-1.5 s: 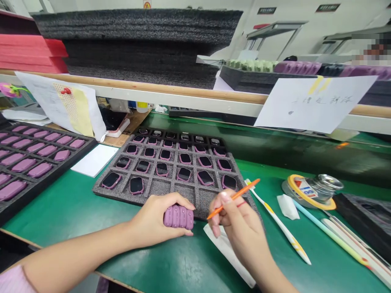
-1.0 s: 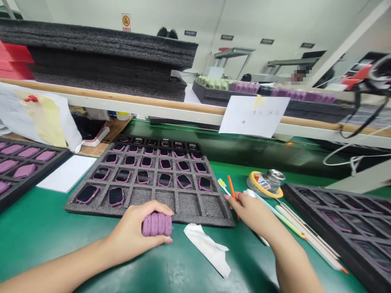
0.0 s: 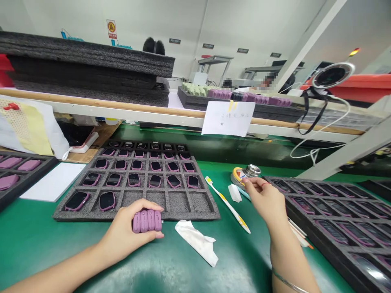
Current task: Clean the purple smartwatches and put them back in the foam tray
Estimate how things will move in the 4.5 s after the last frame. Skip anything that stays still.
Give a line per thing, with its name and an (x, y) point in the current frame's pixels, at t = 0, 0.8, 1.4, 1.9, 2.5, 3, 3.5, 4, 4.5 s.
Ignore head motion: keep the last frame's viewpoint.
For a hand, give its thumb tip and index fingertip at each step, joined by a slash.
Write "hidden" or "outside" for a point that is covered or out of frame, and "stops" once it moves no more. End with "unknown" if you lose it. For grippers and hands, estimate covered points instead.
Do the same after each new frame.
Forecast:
small folded white wipe: (235, 193) (235, 193) (235, 193) (235, 193) (231, 187) (260, 168) (205, 183) (171, 223) (170, 216)
left hand: (160, 233)/(160, 212) (168, 235)/(165, 210) (166, 233)/(157, 204) (159, 228)/(154, 200) (154, 221)/(156, 202) (155, 221)/(155, 205) (157, 226)/(158, 205) stops
right hand: (244, 178)/(244, 183) (165, 219)/(167, 233) (164, 218)/(168, 230) (185, 196)/(183, 207) (224, 183)/(231, 183) (254, 165)/(261, 169) (199, 180)/(202, 179) (164, 215)/(160, 214) (165, 213)/(160, 212)

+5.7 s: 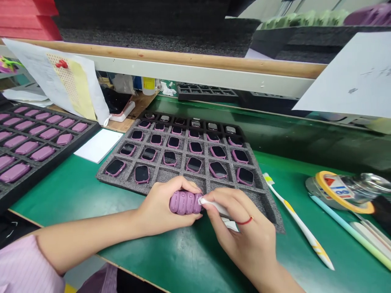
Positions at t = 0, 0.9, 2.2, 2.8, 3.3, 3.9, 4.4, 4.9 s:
small folded white wipe: (216, 208) (215, 204) (226, 209) (218, 220) (218, 205) (224, 217) (219, 226) (318, 202)
right hand: (210, 205)/(204, 203) (207, 203)/(202, 202) (213, 198)/(214, 201) (204, 205)/(208, 214) (205, 197)/(208, 203) (212, 206)/(214, 208) (207, 212)/(203, 212) (304, 185)/(314, 191)

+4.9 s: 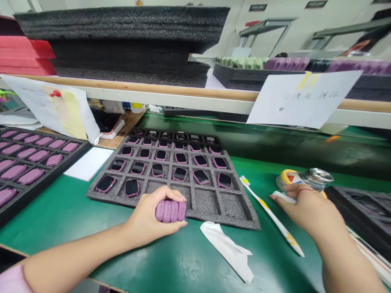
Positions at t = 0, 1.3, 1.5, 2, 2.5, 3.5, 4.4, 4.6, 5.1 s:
white and yellow toothbrush: (272, 216) (233, 198) (225, 195) (218, 209) (212, 203) (222, 189) (226, 184) (228, 188) (220, 187)
right hand: (271, 184)/(279, 188) (216, 191)/(218, 205) (212, 192)/(215, 205) (212, 194)/(216, 208) (204, 192)/(209, 206) (215, 178)/(217, 194) (217, 176)/(219, 194) (221, 177)/(222, 197) (212, 179)/(216, 196)

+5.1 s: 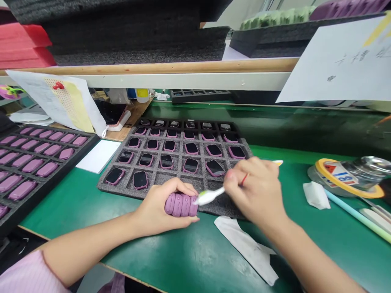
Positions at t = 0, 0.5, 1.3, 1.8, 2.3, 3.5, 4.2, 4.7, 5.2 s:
stack of purple smartwatches: (181, 205) (181, 206) (182, 208) (184, 227) (194, 224) (193, 224) (188, 234) (186, 227) (184, 218)
white and yellow toothbrush: (239, 181) (287, 174) (282, 213) stops
left hand: (198, 224)/(192, 198) (200, 225)/(190, 199) (202, 230)/(191, 202) (210, 251)/(197, 217) (204, 251)/(204, 199) (212, 274)/(212, 228) (203, 254)/(210, 220) (202, 246)/(207, 214) (199, 236)/(200, 202)
right hand: (229, 173)/(233, 192) (262, 161)/(268, 182) (224, 171)/(217, 167) (193, 213)/(177, 183) (170, 234)/(196, 169) (177, 230)/(193, 174) (234, 177)/(216, 167) stops

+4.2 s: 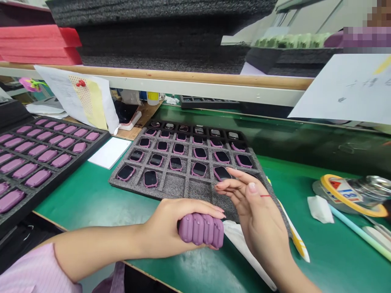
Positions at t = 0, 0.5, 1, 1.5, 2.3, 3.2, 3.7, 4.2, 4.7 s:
stack of purple smartwatches: (201, 230) (199, 224) (196, 216) (197, 225) (191, 208) (192, 216) (192, 215) (192, 212) (185, 212)
purple smartwatch: hidden hidden hidden hidden (204, 211) (205, 220) (205, 219) (205, 216) (208, 216)
left hand: (216, 250)/(224, 219) (214, 243)/(220, 213) (211, 234)/(213, 202) (203, 224)/(218, 208) (201, 204)/(212, 204) (191, 195)/(217, 210) (192, 193)/(217, 209) (194, 197)/(211, 203) (194, 192)/(210, 209)
right hand: (248, 181)/(228, 171) (245, 180)/(229, 173) (248, 180)/(229, 173) (231, 190)/(214, 175) (200, 227)/(212, 213) (197, 232)/(204, 197) (236, 214)/(235, 212) (213, 239)/(205, 227) (201, 227)/(207, 197)

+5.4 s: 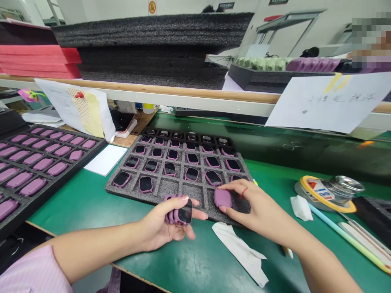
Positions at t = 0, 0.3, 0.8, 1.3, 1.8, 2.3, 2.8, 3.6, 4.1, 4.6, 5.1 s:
stack of purple smartwatches: (178, 212) (185, 217) (182, 215) (184, 220) (183, 220) (183, 219) (176, 217) (181, 215) (182, 218) (187, 219) (187, 222)
purple smartwatch: (223, 199) (214, 201) stops
purple smartwatch: (184, 212) (192, 216) (189, 214) (190, 220) (190, 220) (190, 219) (194, 224) (200, 220) (246, 208) (246, 208) hidden
left hand: (189, 197)/(196, 204) (192, 199)/(201, 210) (187, 191)/(196, 212) (186, 192)/(203, 213) (187, 193)/(203, 213) (187, 193)/(204, 211) (191, 198)/(193, 217) (209, 249)/(204, 220) (197, 203)/(200, 216) (192, 194)/(201, 221) (188, 192)/(207, 217)
right hand: (222, 199)/(221, 186) (209, 214)/(212, 193) (193, 219)/(194, 220) (188, 234)/(192, 199) (199, 224)/(208, 187) (214, 247)/(196, 233) (185, 231)/(188, 203) (202, 223)/(194, 200) (245, 202)/(239, 188) (192, 229)/(199, 232) (216, 214)/(222, 205)

